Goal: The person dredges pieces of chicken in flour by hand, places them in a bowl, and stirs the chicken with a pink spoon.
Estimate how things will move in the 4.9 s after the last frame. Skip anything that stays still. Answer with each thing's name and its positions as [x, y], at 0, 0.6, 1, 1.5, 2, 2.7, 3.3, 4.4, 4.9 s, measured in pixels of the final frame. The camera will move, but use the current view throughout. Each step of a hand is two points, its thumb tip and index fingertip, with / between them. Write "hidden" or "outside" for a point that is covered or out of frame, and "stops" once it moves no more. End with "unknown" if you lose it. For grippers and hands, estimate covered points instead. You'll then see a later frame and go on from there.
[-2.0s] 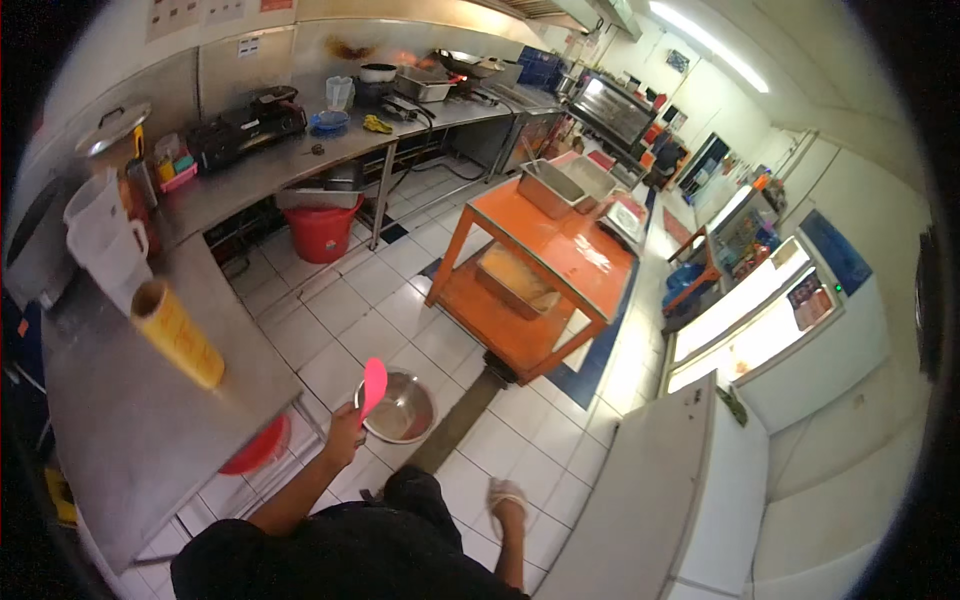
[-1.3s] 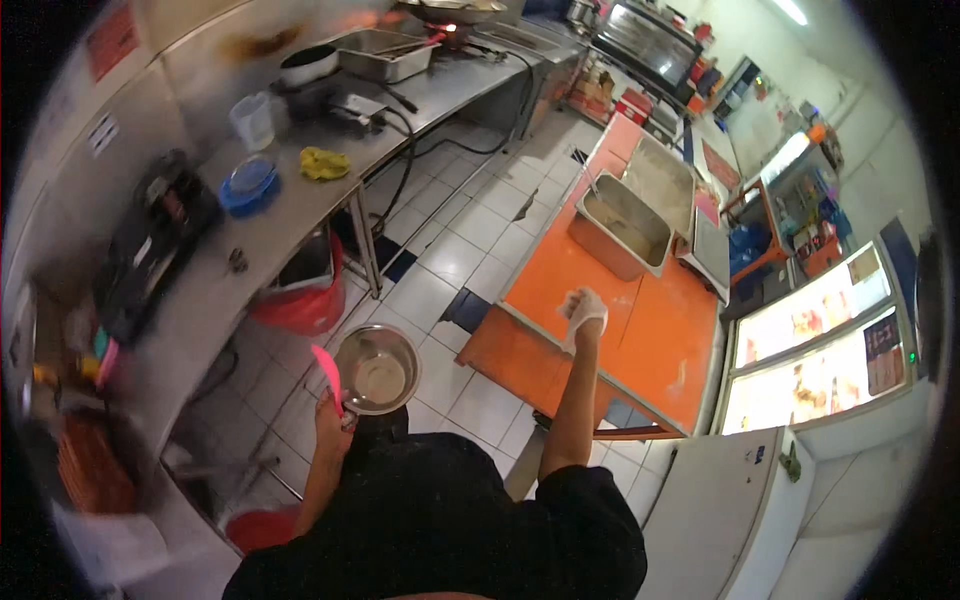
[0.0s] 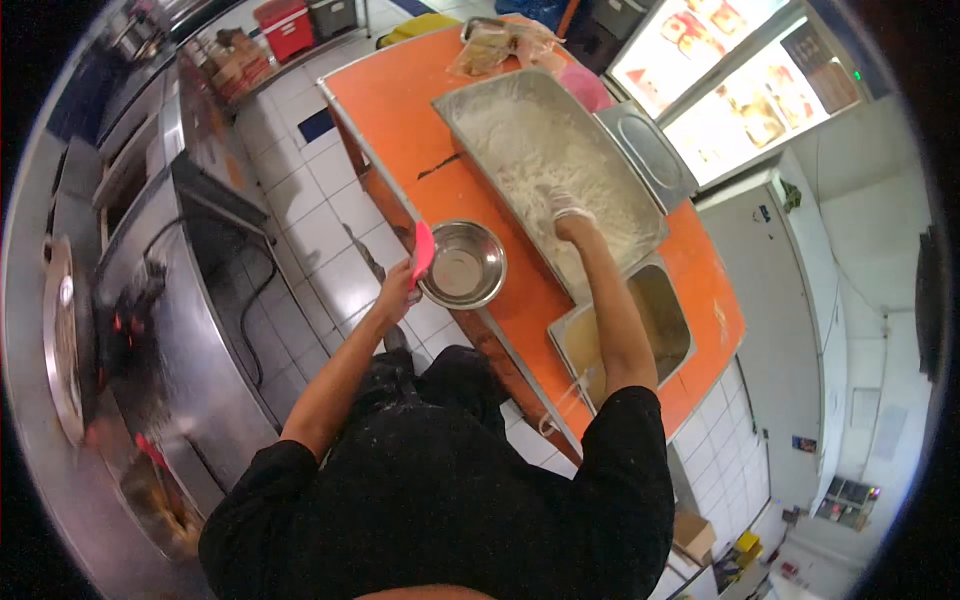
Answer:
pink plastic spoon: [422, 252] [439, 209] [440, 186] [429, 176] [435, 174] [430, 174] [432, 172] [424, 158] [421, 158]
round steel bowl: [461, 265] [463, 222] stops
floured chicken piece: hidden hidden hidden [539, 233] [539, 233] [543, 231] [604, 227] [463, 169] [463, 169]
left hand: [425, 263]/[425, 262] [430, 205]/[425, 216] [426, 196]/[423, 207] [420, 187]/[416, 197] [424, 184]/[423, 194] [420, 185]/[418, 194] [421, 183]/[420, 192] [412, 167]/[413, 178] [411, 168]/[412, 178]
right hand: [545, 210]/[540, 187] [557, 203]/[561, 201] [547, 238]/[554, 231] [604, 235]/[617, 229] [607, 242]/[617, 236] [549, 249]/[562, 246] [598, 240]/[609, 241] [545, 227]/[550, 218] [574, 220]/[581, 213]

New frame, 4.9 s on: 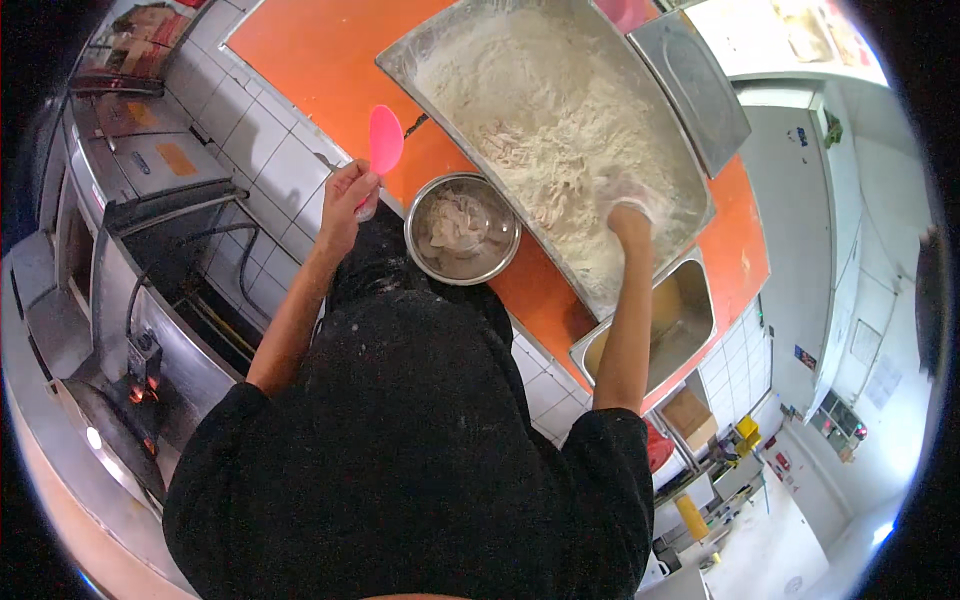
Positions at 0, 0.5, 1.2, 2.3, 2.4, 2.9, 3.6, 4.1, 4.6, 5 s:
floured chicken piece: hidden hidden [598, 184] [479, 233] [453, 221] [453, 221] [453, 221] [453, 221] [453, 221] hidden
floured chicken piece: hidden hidden hidden hidden hidden hidden [636, 166] [647, 199] [517, 224] [454, 220]
right hand: [601, 181]/[609, 168] [596, 160]/[606, 148] [579, 190]/[596, 173] [515, 241]/[525, 217] [566, 207]/[574, 204] [587, 144]/[590, 139] [638, 155]/[646, 159] [634, 191]/[640, 192] [555, 234]/[559, 216] [514, 136]/[506, 114]

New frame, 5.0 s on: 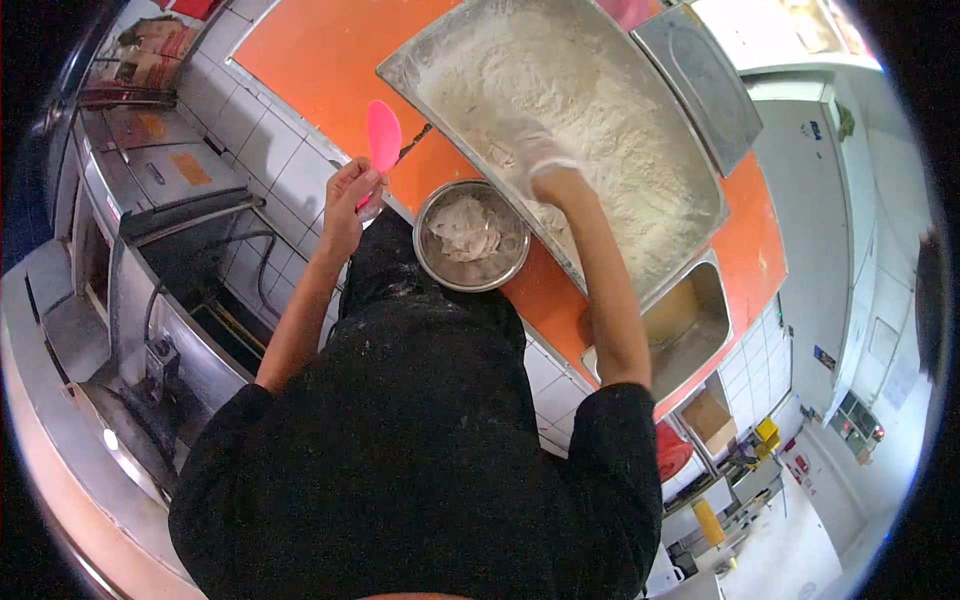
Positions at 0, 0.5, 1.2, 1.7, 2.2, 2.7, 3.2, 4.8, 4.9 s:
pink plastic spoon: [382, 142] [362, 144] [376, 137] [374, 138] [375, 138] [380, 140] [370, 147] stops
floured chicken piece: hidden hidden hidden [576, 190] [605, 180] [592, 209] [461, 229] hidden hidden
floured chicken piece: hidden hidden hidden hidden hidden hidden [561, 153] [484, 234] [460, 228]
right hand: [517, 139]/[508, 117] [579, 191]/[588, 180] [614, 188]/[626, 165] [650, 172]/[647, 165] [604, 176]/[608, 171] [607, 210]/[610, 204] [550, 160]/[558, 156] [522, 195]/[524, 179] [517, 173]/[519, 160]

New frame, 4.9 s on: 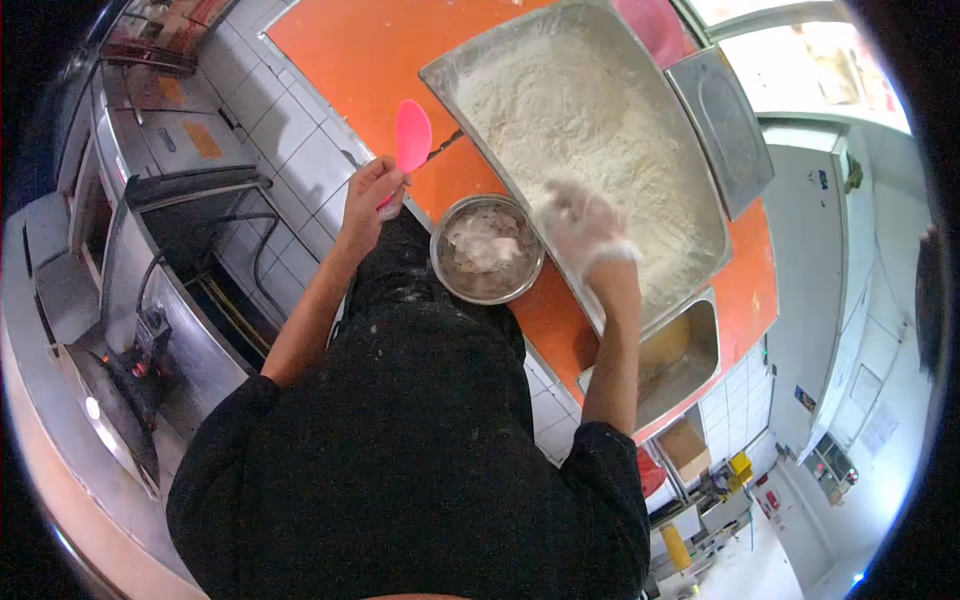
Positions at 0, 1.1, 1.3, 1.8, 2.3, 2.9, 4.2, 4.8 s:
pink plastic spoon: [411, 142] [425, 145] [409, 145] [420, 144] stops
floured chicken piece: hidden hidden hidden hidden hidden [668, 238] [478, 238] [478, 238]
left hand: [395, 168]/[402, 179] [411, 167]/[415, 178] [399, 168]/[408, 174] [409, 168]/[415, 178] stops
right hand: [553, 200]/[556, 188] [615, 218]/[622, 213] [629, 210]/[634, 198] [623, 211]/[635, 202] [616, 208]/[624, 197] [658, 236]/[663, 226] [610, 259]/[622, 255] [582, 258]/[582, 250]

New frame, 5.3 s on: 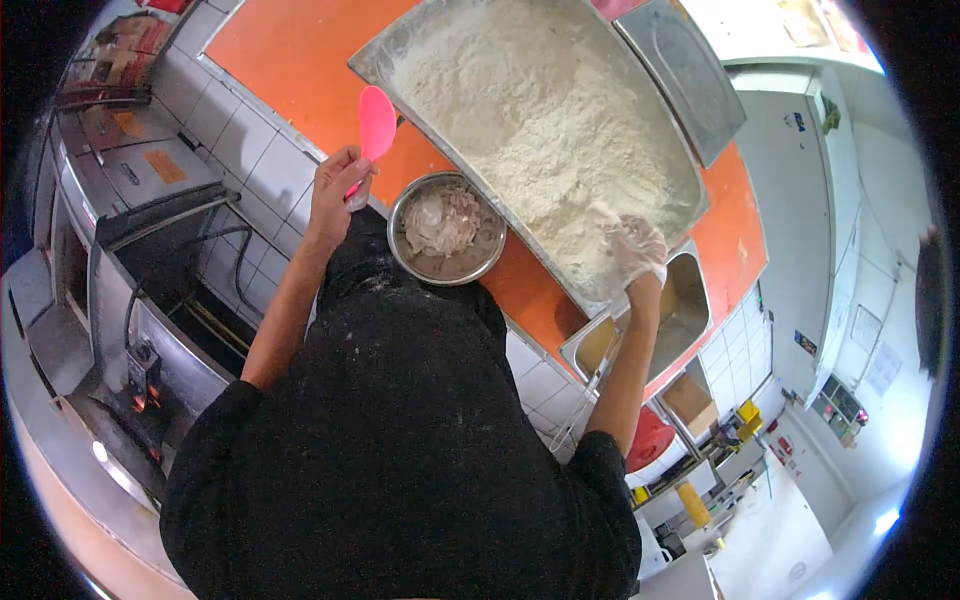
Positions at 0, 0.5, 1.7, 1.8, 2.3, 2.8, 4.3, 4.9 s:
floured chicken piece: [607, 219] [484, 221] [445, 225] [445, 225] [445, 225] [445, 225] hidden hidden
floured chicken piece: hidden hidden hidden hidden hidden [599, 186] [464, 225] [441, 220]
right hand: [609, 222]/[616, 220] [519, 246]/[516, 225] [589, 177]/[604, 169] [599, 179]/[616, 173] [580, 193]/[592, 184] [590, 184]/[598, 174] [524, 210]/[526, 201] [604, 185]/[616, 174]

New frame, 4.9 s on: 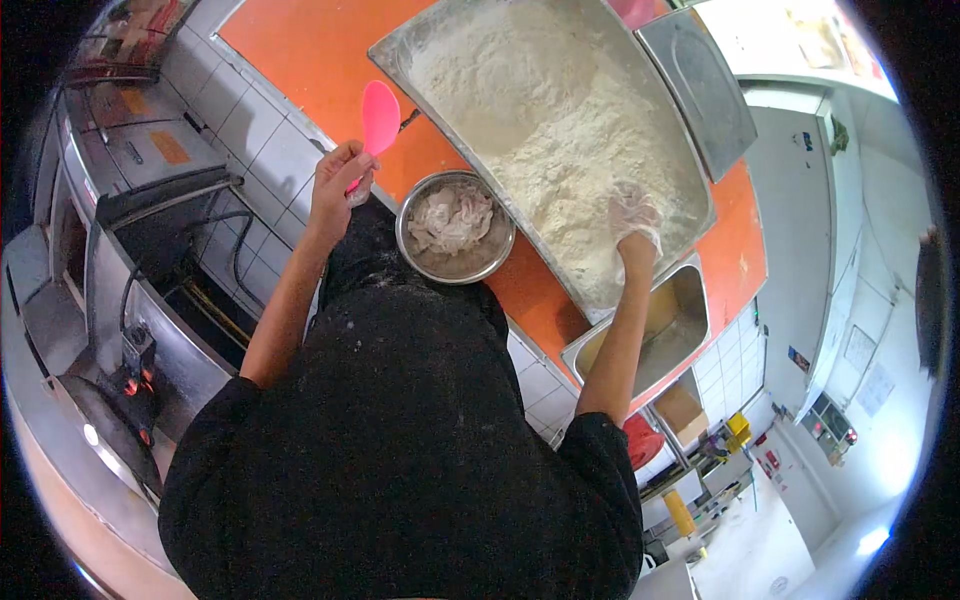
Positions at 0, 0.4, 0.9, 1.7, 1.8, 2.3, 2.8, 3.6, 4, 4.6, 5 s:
pink plastic spoon: [378, 124] [380, 123] [391, 122] [373, 125] [387, 124] [388, 120] [381, 122] [380, 126] [385, 122] [382, 126] [357, 132]
floured chicken piece: hidden hidden hidden [574, 183] [572, 186] [573, 183] [592, 226] [454, 220] hidden hidden hidden
floured chicken piece: hidden hidden hidden hidden hidden hidden hidden hidden [625, 230] [469, 227] [453, 222]
right hand: [614, 194]/[627, 184] [600, 184]/[613, 179] [612, 178]/[627, 171] [569, 189]/[576, 181] [568, 190]/[574, 180] [570, 181]/[573, 168] [586, 214]/[578, 213] [595, 214]/[601, 206] [621, 211]/[622, 208] [559, 212]/[564, 211] [517, 187]/[537, 183]

